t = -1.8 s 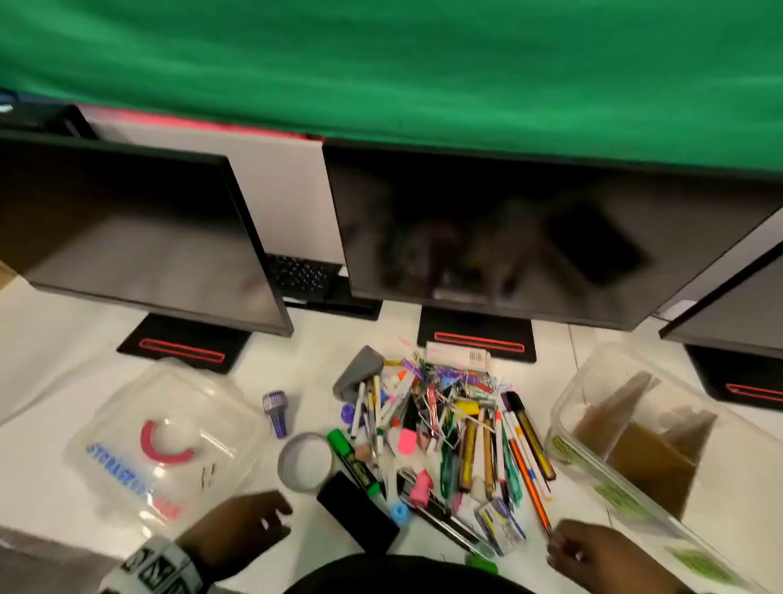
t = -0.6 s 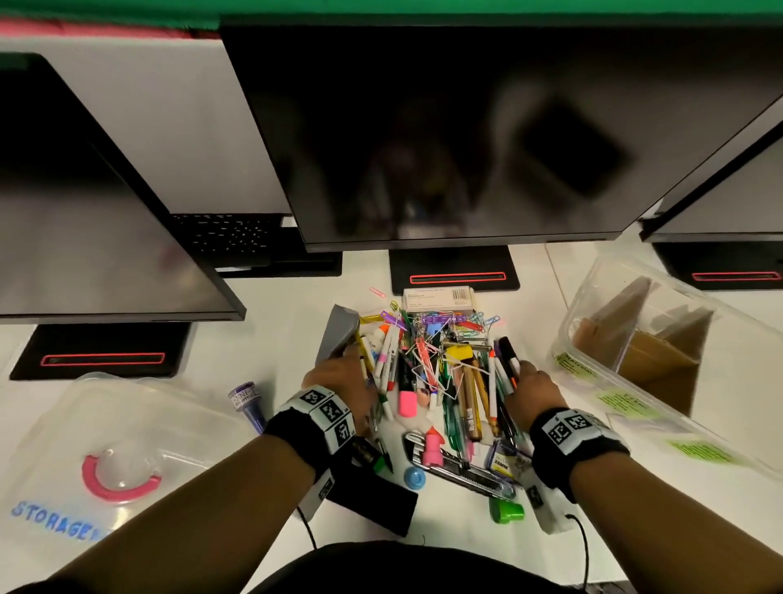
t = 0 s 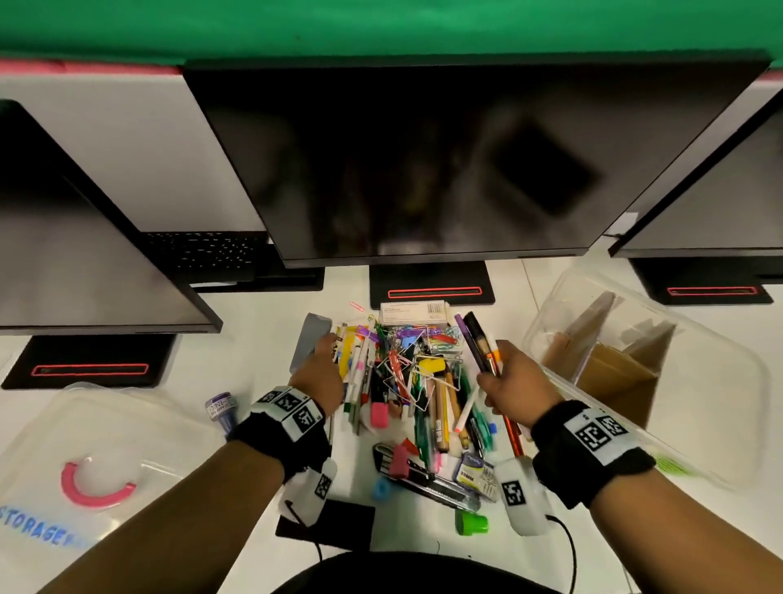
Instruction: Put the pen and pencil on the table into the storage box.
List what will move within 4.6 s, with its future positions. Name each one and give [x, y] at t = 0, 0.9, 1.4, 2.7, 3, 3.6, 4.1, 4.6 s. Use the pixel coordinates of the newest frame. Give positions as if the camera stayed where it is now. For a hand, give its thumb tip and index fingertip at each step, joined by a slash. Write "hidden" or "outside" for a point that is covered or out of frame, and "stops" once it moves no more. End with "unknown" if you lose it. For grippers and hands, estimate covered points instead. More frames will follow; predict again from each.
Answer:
bunch of orange, purple and black pens: [486, 361] [622, 344] [536, 338] [551, 344] stops
thin white pen: [335, 361] [563, 336] hidden hidden hidden hidden hidden hidden
teal green pen: [481, 423] [481, 423] [481, 423] [481, 423] [481, 423] [472, 393] [489, 370] [564, 333]
gold marker and white pen bunch: [442, 414] [442, 414] [442, 414] [442, 414] [442, 414] [453, 399] [438, 310] [525, 296]
left hand: [335, 368]/[336, 337] [576, 319]/[562, 293] [466, 322]/[477, 317] [418, 411]/[440, 404] [443, 415]/[449, 410] [449, 398]/[467, 382] [449, 326]/[448, 330] [546, 297]/[541, 309]
right hand: [479, 373]/[480, 359] [612, 325]/[601, 321] [550, 307]/[554, 314] [497, 403]/[481, 397] [499, 400]/[484, 388] [474, 408]/[482, 394] [493, 401]/[495, 397] [576, 307]/[568, 313]

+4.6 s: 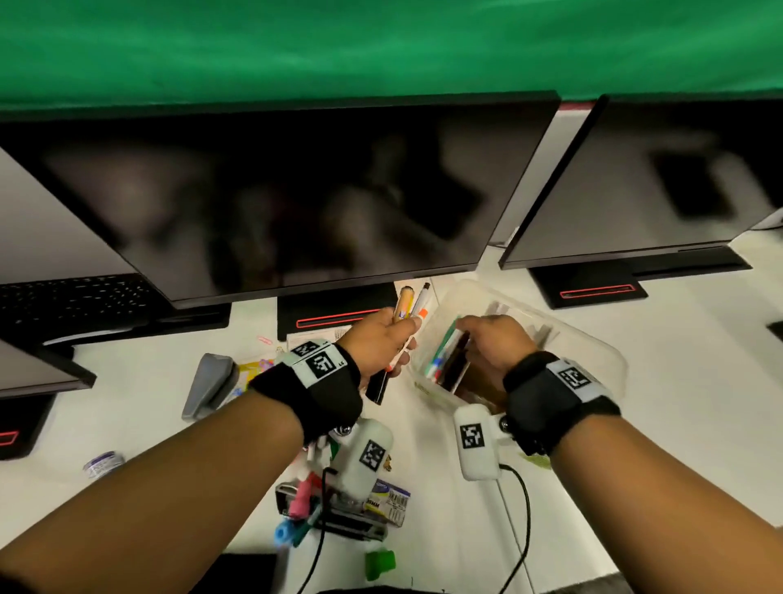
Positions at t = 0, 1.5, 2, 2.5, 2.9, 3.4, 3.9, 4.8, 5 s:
gold marker and white pen bunch: [405, 316] [450, 344] stops
green pen and white-pink pen bunch: hidden hidden hidden [335, 406] [255, 373] [272, 393] [213, 382] [171, 417] [172, 410]
bunch of yellow pencils and pink pen: hidden [354, 395] [363, 390] [371, 384] [353, 414] [348, 423] [352, 407] [252, 383] [251, 383]
left hand: [419, 316]/[415, 328] [337, 432]/[332, 441] [344, 442]/[336, 447] [330, 426]/[324, 419] [253, 397]/[241, 389] [267, 414]/[250, 424] [225, 411]/[211, 429] [174, 443]/[169, 445] [177, 436]/[171, 439]
right hand: [453, 322]/[452, 327] [358, 411]/[367, 410] [355, 399]/[365, 402] [374, 392]/[387, 391] [358, 401]/[369, 394] [345, 403]/[355, 401] [349, 419]/[346, 420] [263, 393]/[282, 385] [252, 398]/[256, 398]

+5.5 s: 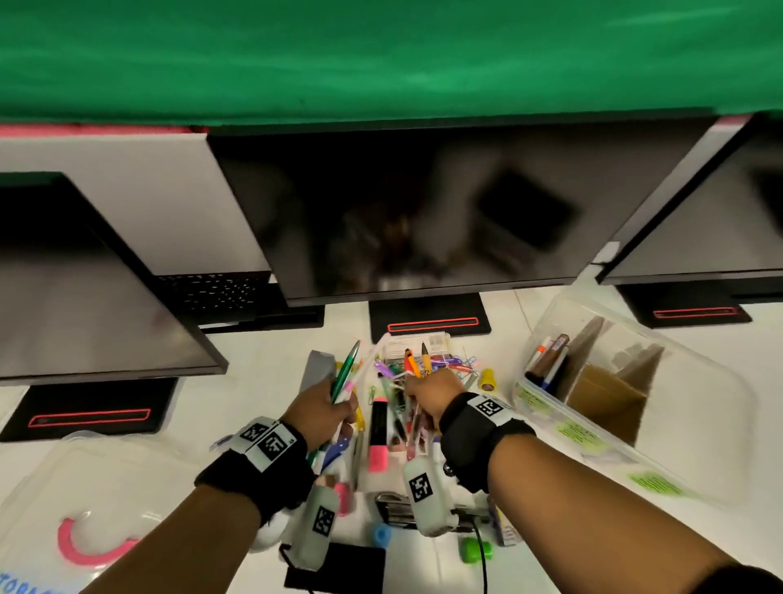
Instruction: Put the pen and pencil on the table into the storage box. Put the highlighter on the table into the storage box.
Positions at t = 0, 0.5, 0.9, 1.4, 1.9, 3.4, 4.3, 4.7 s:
green pen and white-pink pen bunch: [346, 374] [409, 370] [451, 359] [451, 362] [527, 339] [554, 368] stops
bunch of yellow pencils and pink pen: [417, 374] [483, 423] [599, 346] [549, 361] [540, 355] stops
blue highlighter: hidden hidden hidden hidden hidden [431, 391] [447, 385] [398, 403]
left hand: [355, 399]/[353, 398] [430, 389]/[417, 391] [461, 381]/[457, 379] [461, 382]/[457, 376] [535, 364]/[528, 365] [386, 418]/[391, 418] [395, 411]/[397, 399] [370, 380]/[359, 377]
right hand: [405, 383]/[416, 399] [462, 411]/[475, 423] [581, 339]/[577, 344] [549, 335]/[543, 332] [580, 343]/[573, 343] [436, 410]/[447, 411] [443, 410]/[454, 418] [412, 411]/[416, 408]

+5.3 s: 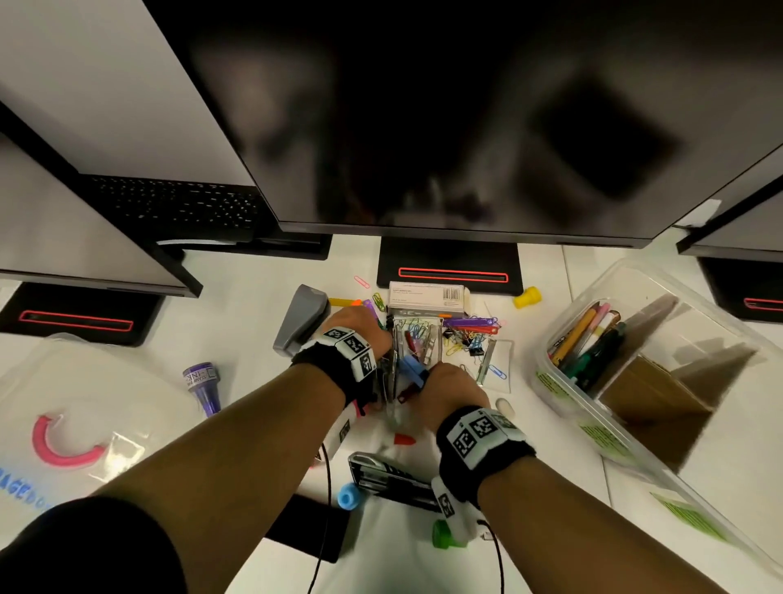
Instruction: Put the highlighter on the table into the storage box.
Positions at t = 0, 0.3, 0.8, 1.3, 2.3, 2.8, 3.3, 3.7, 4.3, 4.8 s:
blue highlighter: [415, 371] [456, 374] [492, 383] [497, 379] [344, 356] [410, 358] [574, 361] outside outside [589, 342]
pink highlighter: hidden hidden hidden hidden [373, 393] [432, 387] [533, 373] [654, 363] [640, 354] [608, 348]
green highlighter: [271, 426] [271, 426] [271, 426] [271, 426] [271, 426] [277, 429] [280, 326] [493, 323] [568, 351] [568, 351]
left hand: [388, 335]/[375, 342] [372, 302]/[372, 312] [394, 339]/[380, 336] [399, 359]/[388, 353] [225, 364]/[232, 371] [289, 404]/[268, 415] [294, 344]/[268, 335] [531, 303]/[536, 310] [608, 277]/[618, 286] [368, 327]/[379, 332]
right hand: [413, 387]/[428, 386] [442, 402]/[448, 403] [460, 391]/[482, 404] [483, 405]/[480, 403] [355, 373]/[370, 372] [415, 379]/[429, 385] [513, 361]/[528, 375] [653, 346]/[654, 349] [640, 343]/[647, 350] [535, 344]/[554, 364]

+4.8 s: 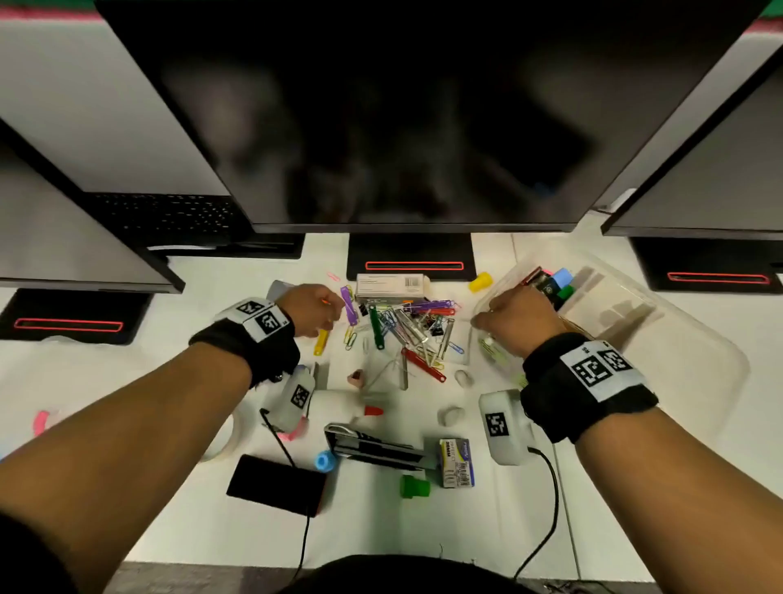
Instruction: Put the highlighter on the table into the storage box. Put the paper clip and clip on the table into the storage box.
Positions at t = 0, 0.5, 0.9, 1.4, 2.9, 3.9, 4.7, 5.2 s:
pink highlighter: [535, 315] [515, 312] [499, 310] stops
bunch of purple and white clips: hidden hidden hidden [418, 315] [389, 331] [394, 349] [386, 326] [573, 294]
black smartphone: [276, 485] [276, 485] [276, 485] [275, 491] [312, 447] stops
black and silver utility knife: [377, 448] [377, 448] [377, 448] [367, 445] [385, 419] stops
left hand: [335, 312]/[344, 314] [271, 357]/[286, 350] [269, 360]/[285, 353] [260, 497]/[277, 454] [369, 366]/[387, 324] [370, 374]/[374, 366] [367, 345]/[349, 341] [544, 310]/[523, 303]
right hand: [475, 314]/[489, 329] [481, 300]/[480, 304] [502, 282]/[488, 277] [414, 512]/[386, 448] [408, 358]/[410, 321] [418, 358]/[421, 329] [415, 340]/[416, 350] [592, 312]/[595, 322]

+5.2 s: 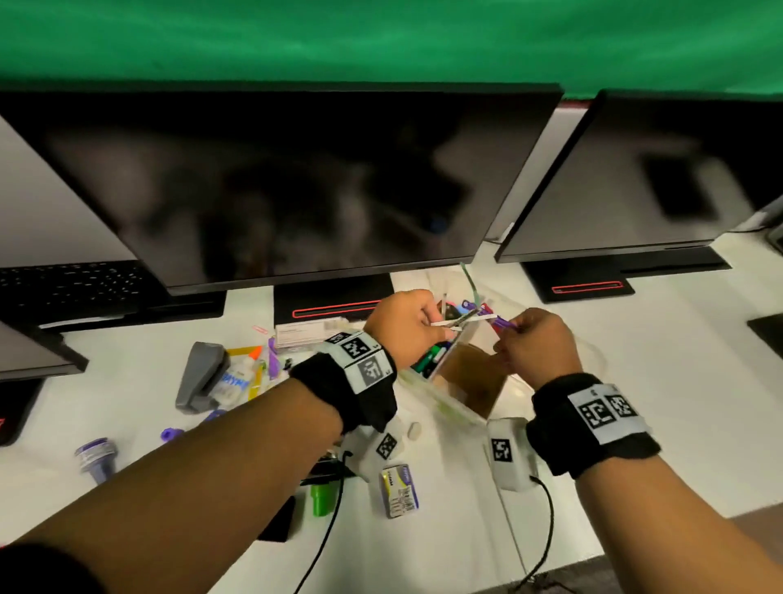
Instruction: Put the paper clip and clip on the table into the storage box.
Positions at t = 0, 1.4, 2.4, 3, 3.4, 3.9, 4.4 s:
bunch of black binder clips: [345, 399] [345, 399] [336, 392] [337, 351] [470, 315] [498, 353] hidden
left hand: [456, 334]/[436, 331] [361, 312]/[372, 311] [315, 397]/[321, 392] [327, 358]/[339, 347] [451, 313]/[463, 307] [468, 308]/[477, 299] [312, 385]/[315, 364]
right hand: [494, 330]/[498, 337] [425, 332]/[417, 333] [348, 395]/[341, 392] [353, 349]/[352, 351] [483, 328]/[476, 330] [519, 319]/[511, 318] [363, 397]/[361, 392]

